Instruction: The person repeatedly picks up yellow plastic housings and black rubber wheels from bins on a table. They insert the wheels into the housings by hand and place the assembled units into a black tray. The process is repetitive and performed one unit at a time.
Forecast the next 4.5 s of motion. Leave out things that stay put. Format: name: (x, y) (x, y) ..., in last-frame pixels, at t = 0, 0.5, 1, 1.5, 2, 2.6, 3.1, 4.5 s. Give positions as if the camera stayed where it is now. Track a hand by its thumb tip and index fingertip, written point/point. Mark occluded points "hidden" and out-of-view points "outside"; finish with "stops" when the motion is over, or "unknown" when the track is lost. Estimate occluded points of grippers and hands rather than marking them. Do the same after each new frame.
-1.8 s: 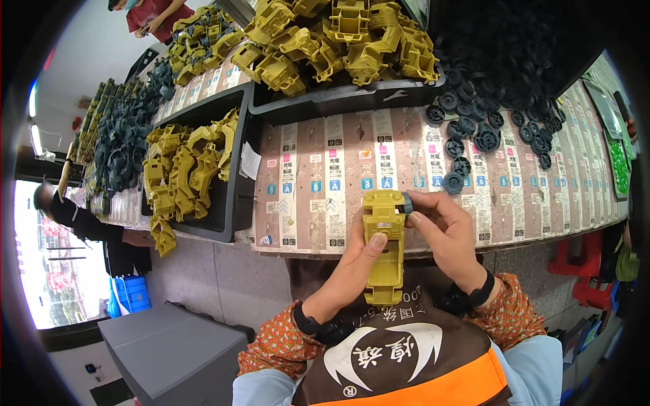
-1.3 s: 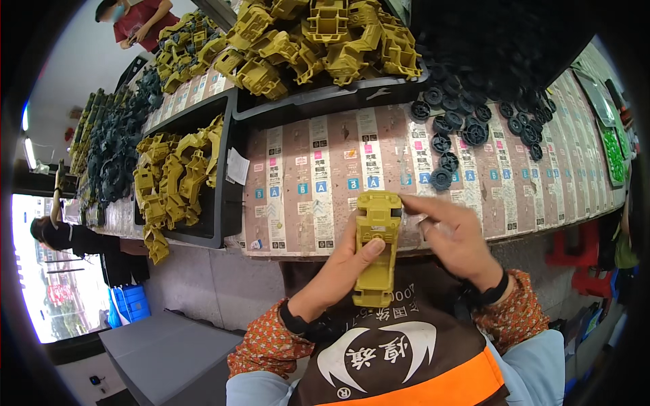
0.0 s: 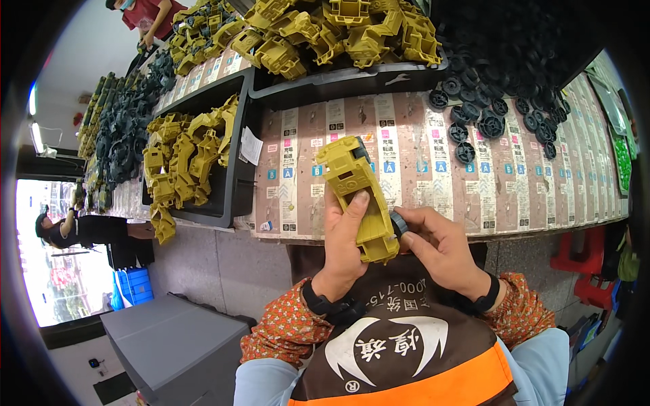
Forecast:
yellow plastic housing: (359, 200) (376, 199) (404, 214) (376, 223) (376, 230) (389, 231) (390, 231) (348, 198)
black rubber wheel: (359, 153) (391, 157) (381, 215) (368, 275) (349, 276) (375, 283) (380, 284) hidden
black rubber wheel: (398, 223) (388, 224) (377, 225) hidden hidden (371, 197) (372, 201) hidden
black rubber wheel: (464, 152) (464, 152) (464, 152) (464, 153) (414, 187) (414, 190) (414, 194) (354, 154)
black rubber wheel: (458, 132) (458, 132) (458, 132) (458, 132) (458, 132) (458, 132) (458, 132) (424, 173)
left hand: (361, 193)/(355, 173) (384, 197)/(373, 173) (365, 201)/(370, 166) (340, 176)/(378, 169) (375, 197)/(379, 178) (397, 213)/(381, 181) (398, 216)/(379, 181) (346, 177)/(345, 161)
right hand: (408, 241)/(396, 213) (425, 230)/(409, 194) (445, 213)/(440, 218) (465, 158)/(474, 143) (419, 196)/(418, 174) (414, 200)/(413, 180) (416, 209)/(414, 184) (429, 182)/(435, 169)

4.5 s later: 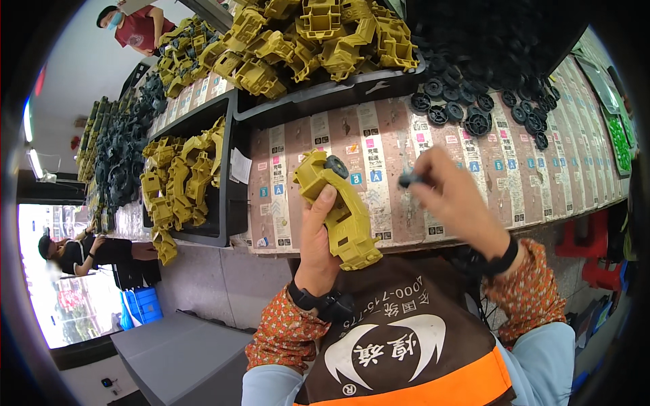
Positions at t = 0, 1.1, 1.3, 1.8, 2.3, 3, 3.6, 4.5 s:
yellow plastic housing: (336, 211) (300, 216) (242, 188) hidden hidden hidden hidden hidden
yellow plastic housing: hidden hidden hidden hidden (209, 165) (228, 194) (356, 219) (376, 237)
black rubber wheel: (337, 167) (294, 178) hidden hidden hidden hidden hidden hidden
black rubber wheel: hidden hidden hidden hidden hidden (475, 125) (454, 118) (397, 190)
left hand: (331, 191)/(331, 175) (298, 198)/(258, 178) (228, 160)/(235, 155) (131, 83)/(131, 88) (210, 151)/(214, 129) (183, 150)/(227, 120) (326, 178)/(360, 171) (376, 211)/(363, 175)
right hand: (415, 187)/(422, 174) (379, 243)/(354, 229) (409, 200)/(389, 190) (455, 211)/(444, 202) (455, 202)/(444, 196) (489, 135)/(486, 120) (461, 124)/(455, 106) (404, 206)/(395, 171)

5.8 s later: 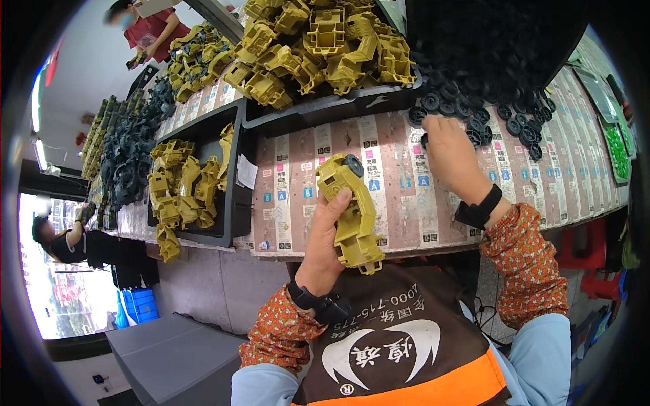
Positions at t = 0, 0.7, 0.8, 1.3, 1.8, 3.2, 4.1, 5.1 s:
yellow plastic housing: (350, 214) (339, 209) (337, 209) (346, 213) (367, 248) (353, 222) (377, 239) (382, 241)
black rubber wheel: (353, 165) (332, 161) (329, 162) (348, 174) hidden hidden hidden hidden
black rubber wheel: (427, 140) (377, 221) (375, 223) hidden hidden hidden (367, 205) hidden
black rubber wheel: (472, 138) (472, 138) (472, 138) (472, 138) (472, 138) (471, 145) (403, 201) hidden
left hand: (344, 192)/(350, 180) (338, 194)/(317, 174) (338, 196)/(314, 175) (354, 201)/(319, 175) (366, 217)/(371, 189) (338, 187)/(361, 176) (379, 217)/(365, 183) (394, 234)/(360, 191)
right hand: (435, 142)/(431, 129) (386, 233)/(378, 215) (388, 237)/(379, 216) (394, 261)/(376, 230) (405, 224)/(399, 192) (478, 149)/(477, 134) (407, 205)/(399, 195) (404, 230)/(397, 204)

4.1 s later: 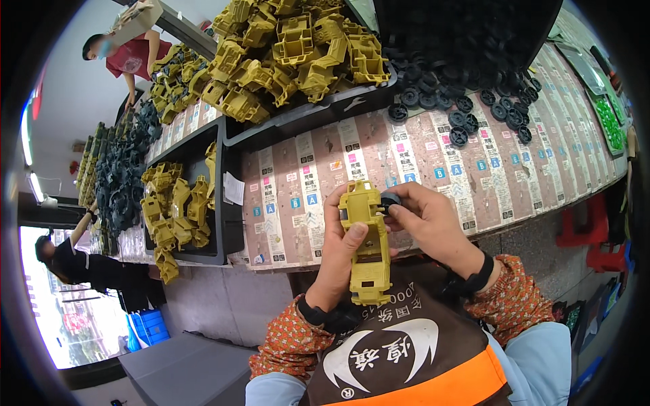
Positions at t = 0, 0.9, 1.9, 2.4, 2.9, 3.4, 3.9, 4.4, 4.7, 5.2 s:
yellow plastic housing: (367, 244) (373, 244) (341, 221) (329, 214) (331, 217) (236, 193) (180, 88) hidden hidden hidden
yellow plastic housing: hidden hidden hidden hidden (212, 173) (212, 173) (212, 173) (212, 173) (212, 176) (165, 184)
black rubber wheel: (390, 202) hidden (348, 182) (320, 173) (326, 189) hidden hidden hidden hidden hidden
black rubber wheel: (458, 136) (458, 136) (460, 141) (378, 227) (374, 236) (267, 209) hidden hidden hidden hidden
left hand: (366, 222)/(350, 187) (384, 236)/(347, 196) (338, 201)/(331, 178) (326, 197)/(301, 176) (341, 206)/(289, 180) (213, 165)/(231, 158) (166, 90)/(161, 96) (196, 129)/(198, 134) (230, 169)/(225, 181) (171, 188)/(175, 160)
right hand: (395, 206)/(387, 196) (394, 230)/(385, 206) (467, 134)/(460, 127) (384, 237)/(377, 219) (393, 256)/(378, 227) (415, 210)/(399, 193) (435, 213)/(421, 199) (441, 226)/(421, 205) (437, 223)/(418, 202) (451, 140)/(443, 125)

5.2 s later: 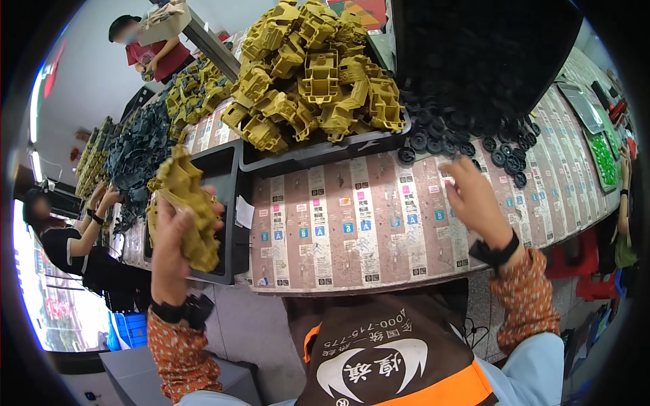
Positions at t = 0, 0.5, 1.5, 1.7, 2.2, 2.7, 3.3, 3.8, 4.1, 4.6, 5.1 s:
yellow plastic housing: (190, 208) (317, 274) (353, 286) (344, 290) (358, 290) (373, 288) (346, 261) (336, 253) stops
black rubber wheel: (406, 155) (404, 156) (376, 242) (370, 253) (376, 255) (362, 240) (343, 220) (326, 215) (332, 219) (333, 226) (341, 228)
black rubber wheel: hidden hidden hidden hidden hidden (468, 173) (473, 172) (382, 260) (382, 260) (374, 265) hidden
left hand: (190, 209)/(191, 179) (309, 260)/(320, 235) (320, 253)/(367, 253) (310, 253)/(363, 259) (343, 266)/(351, 244) (357, 271)/(368, 245) (341, 243)/(342, 227) (332, 235)/(335, 222) (337, 239)/(340, 226) (339, 243)/(328, 226) (349, 243)/(322, 221)
right hand: (451, 185)/(445, 171) (411, 162)/(408, 149) (387, 252)/(373, 225) (381, 262)/(367, 236) (382, 269)/(374, 243) (395, 281)/(386, 251) (474, 172)/(473, 161) (385, 266)/(381, 250) (386, 266)/(381, 249) (394, 289)/(377, 257) (390, 298)/(372, 259)

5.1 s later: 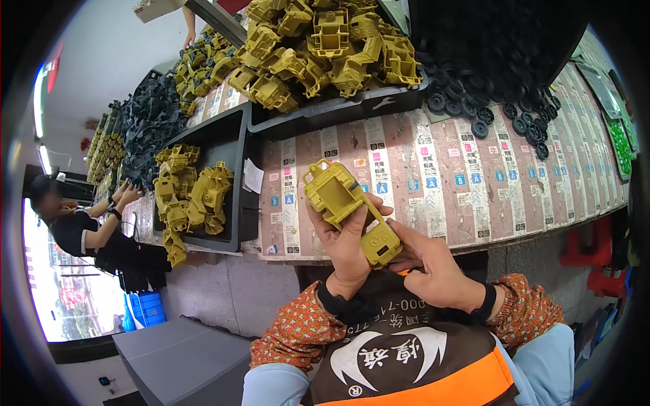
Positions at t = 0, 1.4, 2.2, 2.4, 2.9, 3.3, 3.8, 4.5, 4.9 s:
yellow plastic housing: (352, 213) (367, 216) (380, 234) (393, 239) (398, 250) (406, 253) (414, 252) (383, 222) (370, 211)
black rubber wheel: hidden (339, 176) (366, 192) (375, 197) (381, 212) (393, 220) (412, 220) hidden hidden
black rubber wheel: hidden (521, 128) (504, 138) (434, 197) (422, 208) (424, 219) (431, 221) (389, 172) (364, 163)
black rubber wheel: hidden hidden hidden (530, 144) (530, 144) (530, 144) (530, 144) (513, 152) (416, 220)
left hand: (363, 205)/(334, 181) (354, 192)/(361, 174) (370, 201)/(372, 181) (391, 211)/(381, 180) (402, 226)/(386, 189) (416, 235)/(395, 193) (426, 240)/(406, 195) (388, 200)/(372, 172) (369, 191)/(341, 164)
right hand: (407, 268)/(389, 224) (524, 131)/(527, 120) (506, 141)/(505, 123) (444, 199)/(431, 178) (429, 213)/(416, 193) (431, 232)/(426, 214) (444, 244)/(433, 216) (511, 159)/(511, 149) (419, 229)/(413, 209)

